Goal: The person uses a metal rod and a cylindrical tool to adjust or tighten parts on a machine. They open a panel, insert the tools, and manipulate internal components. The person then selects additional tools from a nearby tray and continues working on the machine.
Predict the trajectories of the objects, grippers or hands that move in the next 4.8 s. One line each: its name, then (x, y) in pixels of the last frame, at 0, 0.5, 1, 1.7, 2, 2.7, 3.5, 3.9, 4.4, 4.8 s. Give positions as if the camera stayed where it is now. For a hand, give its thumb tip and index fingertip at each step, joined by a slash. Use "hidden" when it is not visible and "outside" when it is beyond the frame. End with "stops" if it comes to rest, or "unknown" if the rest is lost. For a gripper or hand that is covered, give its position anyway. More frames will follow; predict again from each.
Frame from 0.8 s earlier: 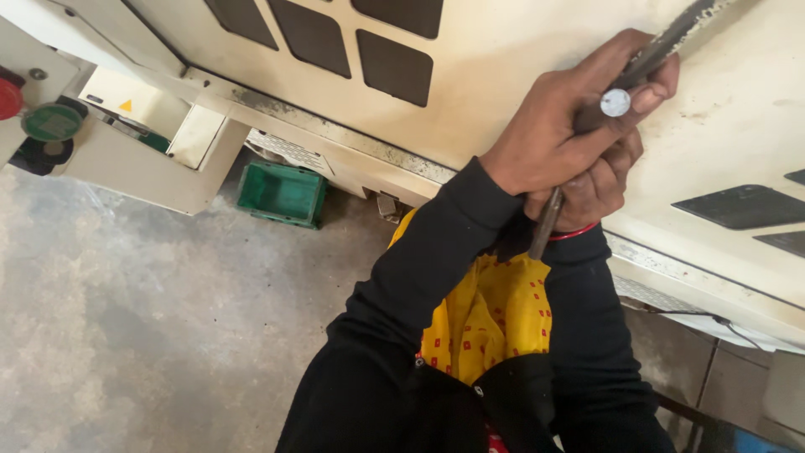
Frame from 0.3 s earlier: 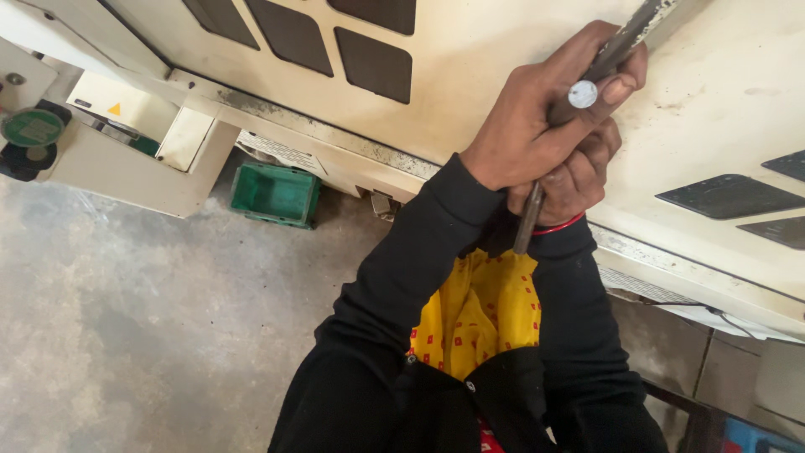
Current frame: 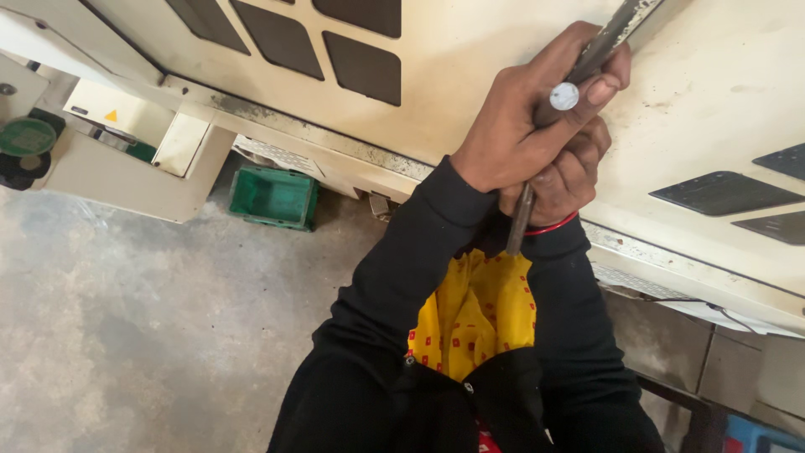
short steel cylinder: (558, 101) (561, 104) (562, 105) (561, 106) (565, 109) (566, 114) (555, 125) (564, 122) (570, 118) (573, 115)
left hand: (612, 92)/(614, 77) (613, 95)/(617, 80) (618, 93)/(619, 79) (617, 94)/(619, 83) (624, 92)/(628, 73) (630, 92)/(632, 80) (626, 88)/(631, 67) (631, 90)/(634, 70) stops
right hand: (506, 162)/(524, 140) (505, 161)/(526, 144) (509, 158)/(527, 142) (510, 154)/(526, 144) (511, 145)/(527, 138) stops

